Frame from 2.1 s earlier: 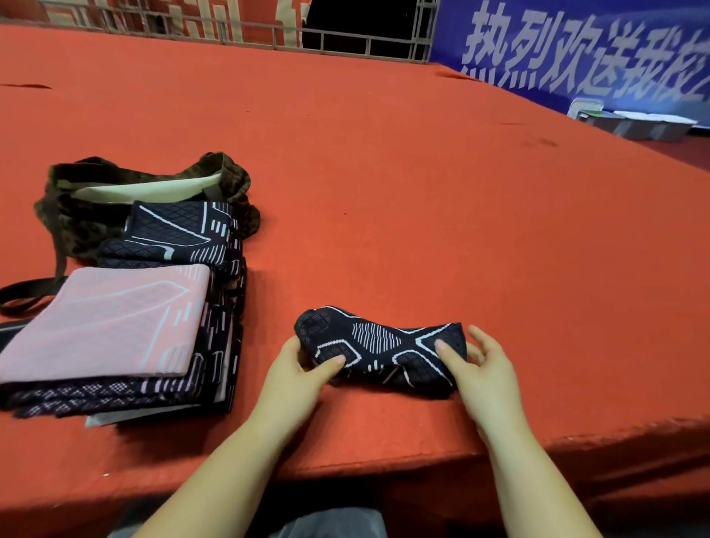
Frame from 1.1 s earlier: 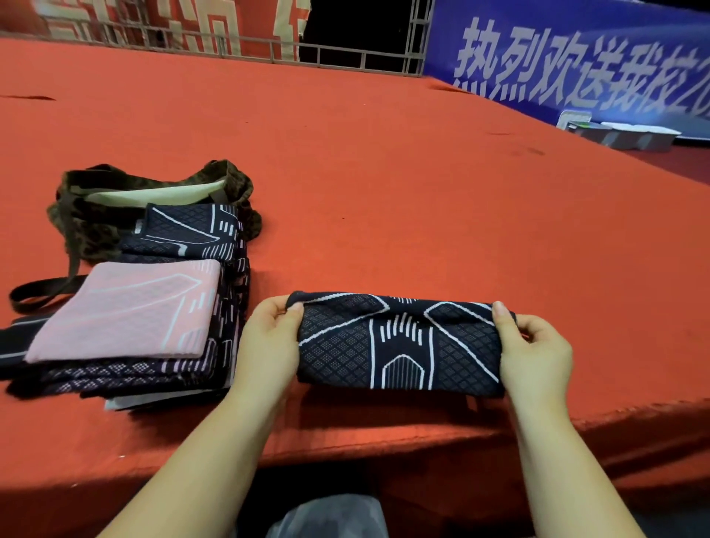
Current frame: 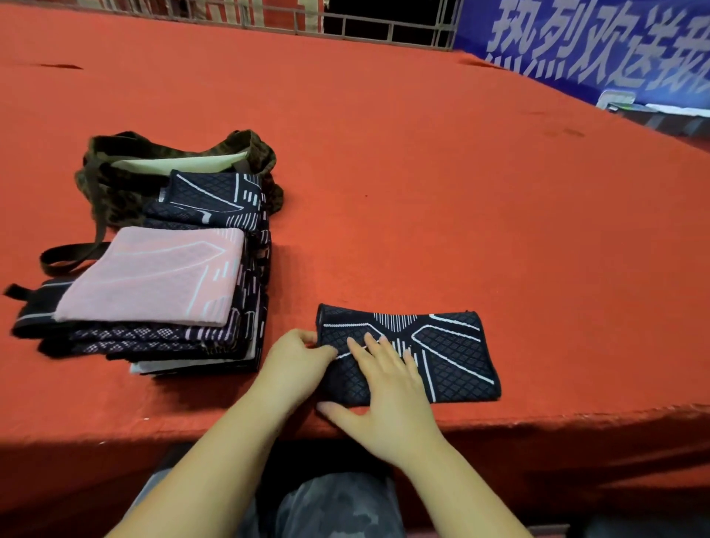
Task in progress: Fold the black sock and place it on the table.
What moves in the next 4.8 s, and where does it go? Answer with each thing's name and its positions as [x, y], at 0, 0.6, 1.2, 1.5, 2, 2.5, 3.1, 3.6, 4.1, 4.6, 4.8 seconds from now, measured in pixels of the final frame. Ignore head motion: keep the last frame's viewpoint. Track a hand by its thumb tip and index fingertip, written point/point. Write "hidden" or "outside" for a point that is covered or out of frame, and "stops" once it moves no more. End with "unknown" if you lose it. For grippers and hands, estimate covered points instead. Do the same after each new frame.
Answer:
black sock with white line pattern: [413, 353] [445, 344] [443, 354] [446, 357] [455, 334] [351, 222] [190, 157] [214, 166] [218, 201] [222, 194] [222, 194]
left hand: [333, 345]/[334, 341] [439, 352]/[428, 299] [446, 385]/[440, 327] [441, 347]/[442, 325] [441, 309]/[477, 254] [323, 162]/[314, 188] [135, 152]/[140, 149] [160, 150]/[164, 111] [172, 194]/[185, 182] [136, 240]/[92, 257] [140, 281]/[97, 300]
right hand: [325, 400]/[349, 327] [454, 368]/[485, 323] [472, 332]/[483, 332] [471, 353]/[495, 355] [451, 313]/[461, 305] [379, 212]/[403, 224] [239, 135]/[227, 161] [245, 141]/[268, 158] [247, 183]/[275, 193] [218, 234]/[252, 260] [201, 274]/[227, 302]

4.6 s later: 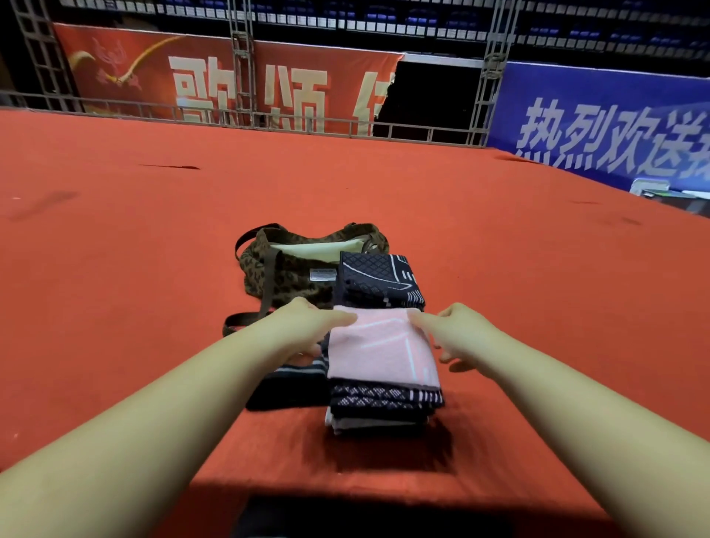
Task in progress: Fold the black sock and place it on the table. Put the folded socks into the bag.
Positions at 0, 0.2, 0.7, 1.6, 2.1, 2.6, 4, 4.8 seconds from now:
pink-topped stack of folded socks: [380, 349] [381, 350] [375, 347] [317, 337] [243, 280] [315, 184] [335, 240] [330, 255]
left hand: [354, 314]/[324, 326] [355, 346]/[334, 360] [351, 347]/[341, 362] [292, 328]/[300, 376] unknown
right hand: [407, 311]/[428, 333] [402, 344]/[417, 368] [388, 337]/[405, 354] [333, 329]/[331, 330] [258, 272]/[258, 279] [324, 175]/[325, 186] [349, 236]/[344, 232] [351, 236]/[344, 231]

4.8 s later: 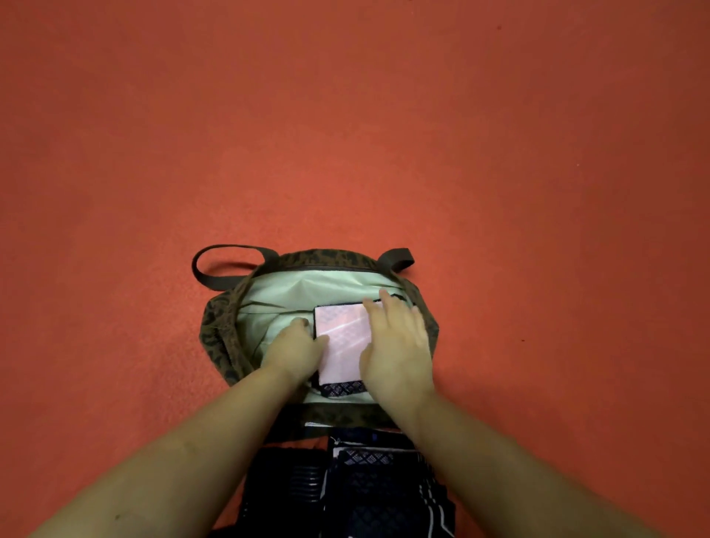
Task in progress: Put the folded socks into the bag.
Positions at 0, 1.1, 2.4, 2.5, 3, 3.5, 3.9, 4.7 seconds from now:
black sock with white line pattern: [383, 505] [383, 505] [383, 505] [383, 505] outside outside outside [365, 340]
pink-topped stack of folded socks: [345, 344] [373, 343] [402, 531] stops
left hand: [324, 337]/[310, 326] [361, 346]/[354, 295] [373, 447]/[362, 415] [391, 506]/[366, 445] outside/[362, 460] outside/[366, 490] outside/[359, 522] [339, 314]/[341, 321]
right hand: [384, 341]/[375, 295] [379, 351]/[365, 321] [437, 460]/[437, 419] [437, 491]/[438, 443] outside/[436, 472] outside/[430, 517] outside/[418, 529] [394, 318]/[398, 281]

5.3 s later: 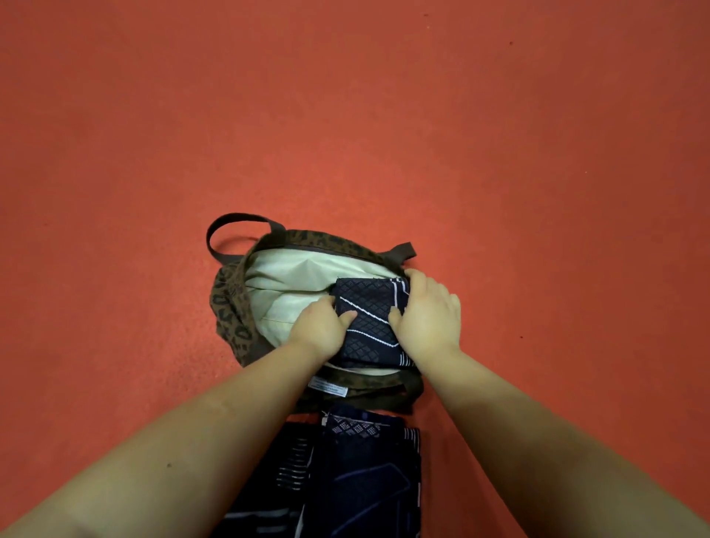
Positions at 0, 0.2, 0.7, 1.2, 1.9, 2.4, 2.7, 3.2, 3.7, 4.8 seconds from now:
black sock with white line pattern: [371, 322] [380, 322] [387, 323] [381, 315] [379, 304] [379, 304] [379, 304] [379, 304] [379, 304] hidden
navy-topped stack of folded socks: [369, 483] [369, 483] [369, 483] [369, 483] [367, 468] [362, 496] [363, 490] [356, 477] [365, 421] [376, 324]
left hand: [353, 307]/[336, 296] [372, 309]/[365, 272] [400, 349]/[405, 297] [381, 362]/[377, 309] [342, 509]/[343, 421] [346, 485]/[361, 412] [354, 485]/[335, 458] [346, 494]/[319, 420] [354, 419]/[360, 410] [372, 327]/[362, 282]
right hand: [395, 306]/[409, 271] [419, 307]/[428, 280] [439, 313]/[444, 307] [409, 360]/[424, 317] [393, 502]/[424, 434] [406, 524]/[388, 482] [384, 507]/[397, 481] [381, 501]/[391, 464] [397, 437]/[385, 402] [394, 329]/[388, 301]

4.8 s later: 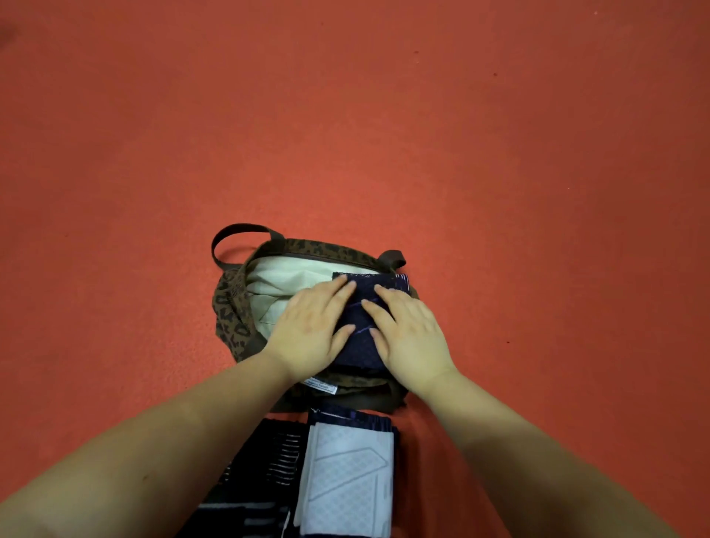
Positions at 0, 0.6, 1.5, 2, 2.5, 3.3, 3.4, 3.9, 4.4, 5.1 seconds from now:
navy-topped stack of folded socks: [362, 323] [374, 326] [384, 323] [374, 321] [369, 361] stops
white-topped stack of folded socks: [348, 479] [348, 479] [348, 479] [348, 479] [349, 461] [349, 467] [350, 466] [366, 348] [378, 321] [374, 324]
leopard-print tote bag: [297, 311] [297, 311] [314, 308] [310, 313] stops
left hand: [355, 322]/[348, 283] [371, 349]/[376, 293] [400, 344]/[403, 293] [375, 344]/[366, 297] [328, 502]/[312, 460] [326, 481]/[338, 397] [325, 484]/[326, 418] [341, 336]/[331, 323] [352, 298]/[335, 271] [368, 348]/[369, 290]
right hand: [376, 325]/[371, 301] [412, 304]/[420, 276] [429, 303]/[429, 296] [400, 354]/[397, 328] [372, 492]/[381, 441] [372, 515]/[359, 460] [375, 513]/[360, 461] [393, 353]/[402, 330] [403, 318]/[419, 293] [381, 344]/[384, 300]

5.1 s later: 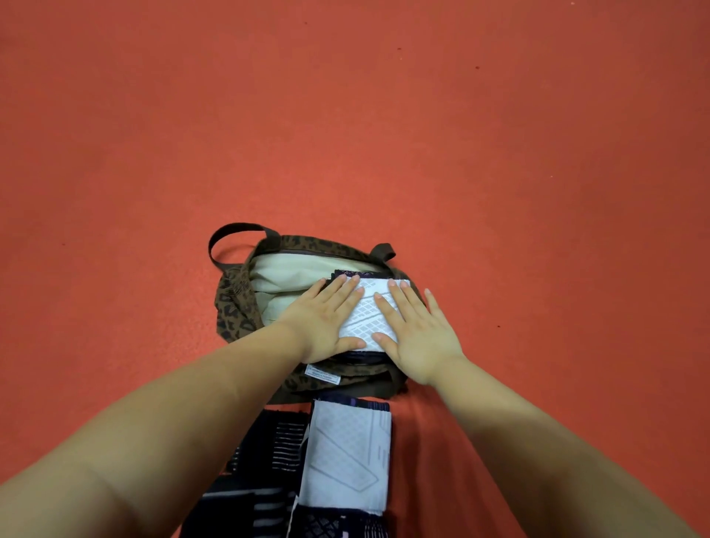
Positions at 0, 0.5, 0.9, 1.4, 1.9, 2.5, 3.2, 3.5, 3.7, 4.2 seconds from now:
black-and-pink stack of folded socks: [338, 525] [338, 525] [338, 525] [337, 511] [335, 512] [325, 519] [322, 503] [313, 440] [305, 396] [316, 350]
left hand: [364, 337]/[362, 281] [372, 332]/[367, 282] [359, 508]/[352, 419] outside/[332, 496] outside/[314, 533] outside/[325, 502] outside [307, 496]/[319, 505] [284, 446]/[304, 447] [273, 353]/[288, 337]
right hand: [375, 332]/[377, 291] [372, 331]/[380, 290] [369, 473]/[370, 409] outside/[357, 508] outside/[353, 521] outside outside/[353, 536] [333, 497]/[339, 462] [317, 442]/[325, 406] [273, 360]/[279, 329]

